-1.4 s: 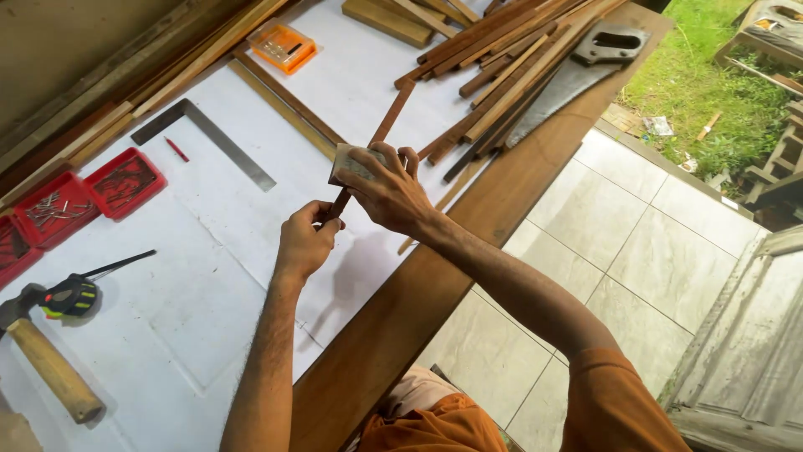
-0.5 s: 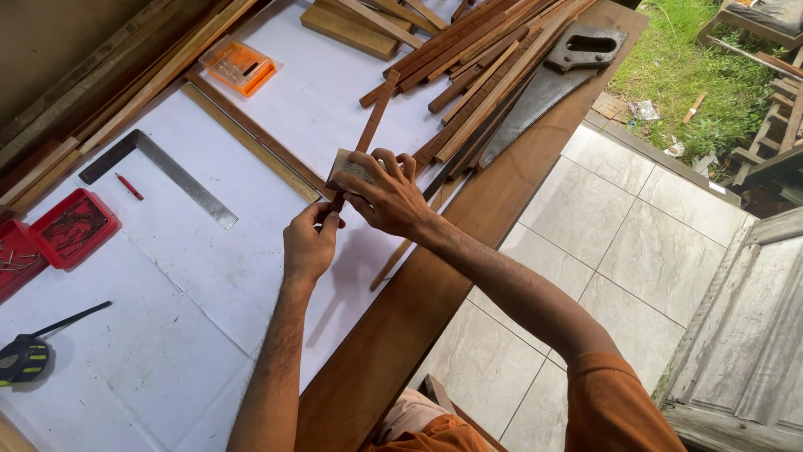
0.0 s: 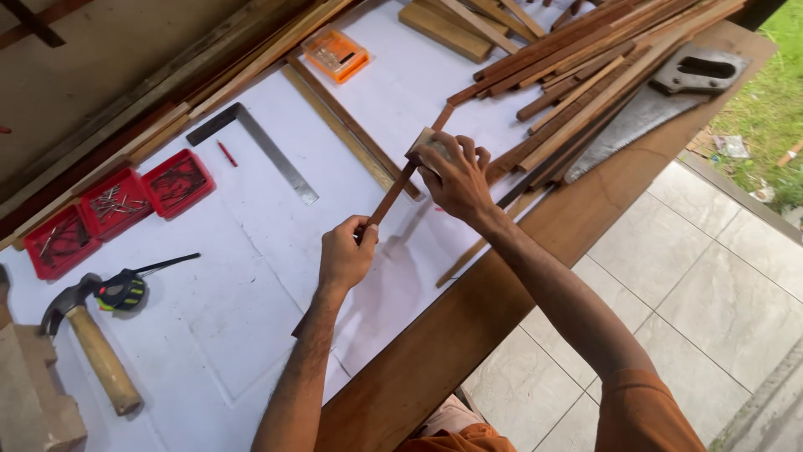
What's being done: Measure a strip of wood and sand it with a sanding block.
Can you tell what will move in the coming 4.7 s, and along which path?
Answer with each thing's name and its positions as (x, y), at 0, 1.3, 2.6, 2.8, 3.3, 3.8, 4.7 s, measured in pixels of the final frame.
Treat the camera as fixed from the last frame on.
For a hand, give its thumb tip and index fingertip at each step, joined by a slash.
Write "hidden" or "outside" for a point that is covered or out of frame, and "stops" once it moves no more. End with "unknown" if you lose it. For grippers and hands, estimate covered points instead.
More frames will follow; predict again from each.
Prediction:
thin reddish-brown wood strip: (376, 217) (278, 252) (264, 257) (266, 261) (275, 254) (297, 284) (302, 281)
sandpaper sanding block: (428, 148) (356, 177) (363, 170) (341, 197) (385, 162) (372, 178) (344, 191)
left hand: (374, 225)/(374, 228) (288, 244)/(280, 256) (280, 257)/(265, 264) (285, 258)/(270, 265) (284, 257)/(270, 265) (329, 239)/(328, 235) (320, 222)/(321, 219)
right hand: (420, 175)/(416, 155) (360, 204)/(338, 203) (364, 200)/(343, 196) (349, 223)/(327, 221) (372, 171)/(372, 138) (357, 186)/(357, 149) (339, 219)/(334, 194)

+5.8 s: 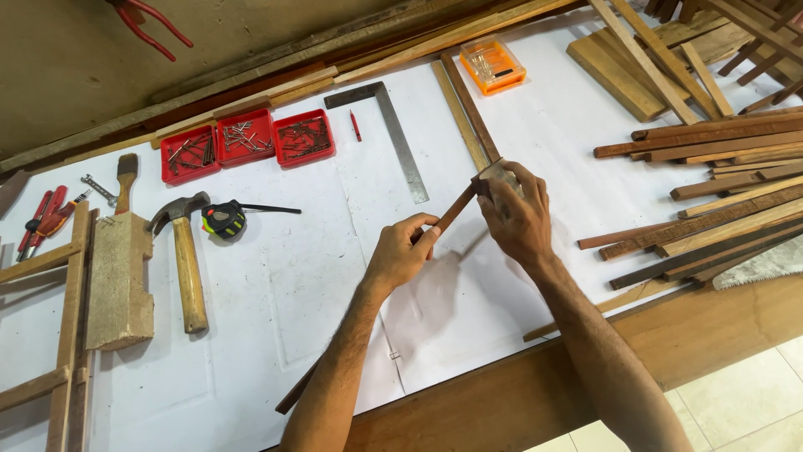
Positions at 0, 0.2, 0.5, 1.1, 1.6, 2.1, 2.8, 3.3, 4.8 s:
thin reddish-brown wood strip: (395, 275) (389, 276) (385, 272) (379, 264) (381, 267) (365, 269) (345, 278) (325, 284) (365, 289)
sandpaper sanding block: (496, 183) (477, 190) (451, 202) (438, 195) (478, 175) (449, 183) (450, 195) (431, 211) (435, 211)
left hand: (437, 231)/(440, 228) (430, 226)/(436, 225) (421, 222)/(428, 219) (411, 214)/(418, 211) (417, 222)/(421, 218) (407, 219)/(410, 214) (401, 224)/(405, 222) (393, 226)/(397, 231) (398, 233)/(406, 231)
right hand: (480, 202)/(487, 185) (464, 214)/(469, 200) (444, 227)/(444, 208) (429, 217)/(432, 201) (465, 187)/(469, 173) (440, 206)/(439, 194) (441, 222)/(429, 213) (421, 237)/(408, 232) (425, 231)/(425, 215)

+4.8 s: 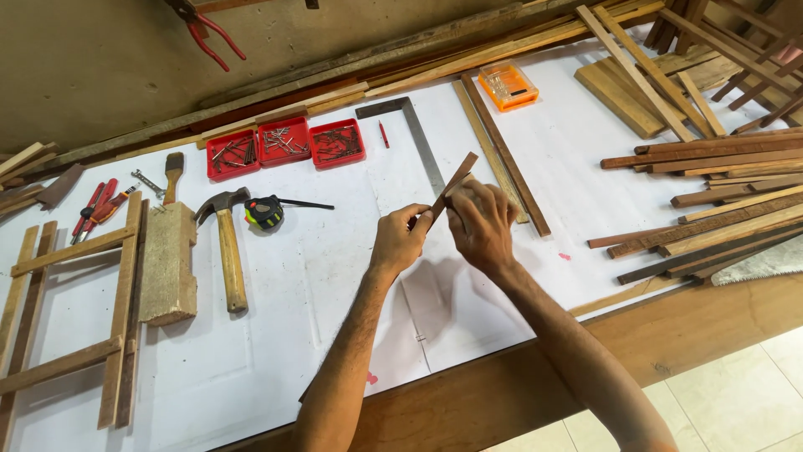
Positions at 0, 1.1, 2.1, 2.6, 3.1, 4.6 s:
thin reddish-brown wood strip: (397, 264) (392, 270) (368, 133) (381, 162) (427, 196) (411, 205)
sandpaper sanding block: (462, 195) (462, 206) (460, 250) (464, 246) (427, 216) (417, 214)
left hand: (429, 213)/(434, 213) (440, 224)/(440, 221) (409, 198)/(413, 163) (408, 210)/(415, 217) (411, 236)/(421, 254) (379, 247)/(388, 268)
right hand: (452, 213)/(454, 198) (453, 227)/(451, 212) (442, 241)/(436, 231) (459, 215)/(448, 219) (416, 231)/(418, 211) (407, 234)/(405, 219)

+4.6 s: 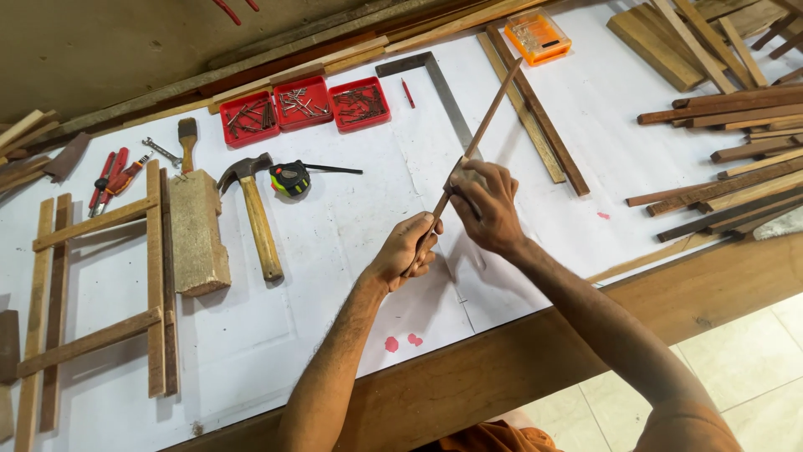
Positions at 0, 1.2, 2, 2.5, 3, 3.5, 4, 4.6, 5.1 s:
thin reddish-brown wood strip: (462, 169) (483, 158) (431, 199) (402, 203) (400, 205) (403, 207) (409, 204) stops
sandpaper sanding block: (464, 180) (493, 185) (426, 221) (393, 207) (419, 190) (430, 186) (473, 160) (480, 163) (480, 164)
left hand: (428, 214)/(437, 235) (453, 225)/(452, 238) (378, 246)/(379, 225) (356, 250)/(354, 227) (367, 229)/(368, 229) (385, 223)/(404, 195) (386, 234)/(429, 188) stops
right hand: (452, 200)/(452, 185) (477, 182)/(485, 164) (423, 240)/(415, 220) (391, 224)/(387, 209) (413, 211)/(410, 198) (423, 204)/(421, 193) (466, 176)/(461, 167) (475, 180)/(472, 171) (470, 179)/(469, 169)

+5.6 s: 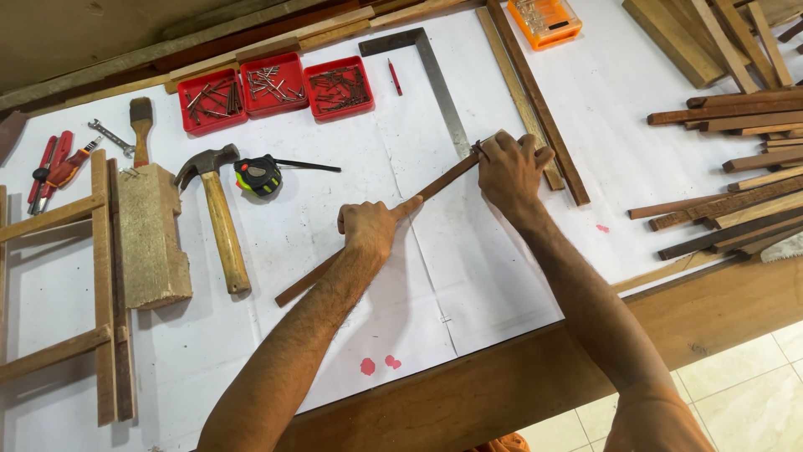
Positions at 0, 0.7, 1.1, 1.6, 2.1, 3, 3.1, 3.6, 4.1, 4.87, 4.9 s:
thin reddish-brown wood strip: (395, 215) (393, 218) (389, 232) (436, 240) (438, 253) (389, 264) (358, 271) (233, 323) (55, 409) outside outside
sandpaper sanding block: (492, 151) (494, 148) (492, 159) (447, 200) (514, 137) (502, 138) (470, 159) (410, 210) (422, 197) stops
left hand: (367, 255)/(411, 195) (367, 252)/(412, 195) (370, 247)/(390, 196) (415, 246)/(420, 234) (424, 256)/(428, 241) (386, 264)/(388, 243) (360, 266)/(362, 244) (258, 299)/(249, 274) (136, 346)/(115, 323) outside outside
right hand: (482, 158)/(483, 154) (485, 154)/(484, 150) (485, 188)/(486, 168) (446, 246)/(444, 225) (514, 159)/(515, 147) (497, 156)/(502, 137) (465, 184)/(470, 162) (393, 250)/(396, 225) (226, 318)/(228, 288) outside outside

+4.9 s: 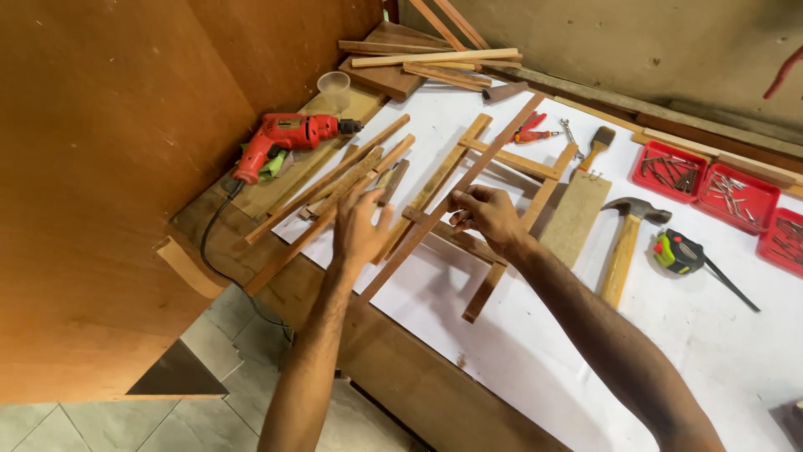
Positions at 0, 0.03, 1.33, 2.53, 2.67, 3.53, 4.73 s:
thin reddish-brown wood strip: (452, 198) (446, 194) (401, 166) (393, 176) (388, 177) (422, 230) hidden
sandpaper sanding block: (794, 418) (794, 418) (794, 418) (794, 418) (794, 418) (794, 418) outside
left hand: (394, 211)/(386, 192) (382, 205)/(372, 186) (381, 179)/(381, 164) (391, 201)/(385, 195) (394, 198)/(385, 191) (592, 285)/(589, 265) outside
right hand: (457, 194)/(450, 199) (454, 188)/(447, 194) (410, 166)/(431, 153) (409, 173)/(403, 153) (407, 178)/(405, 154) (610, 285)/(620, 258) outside

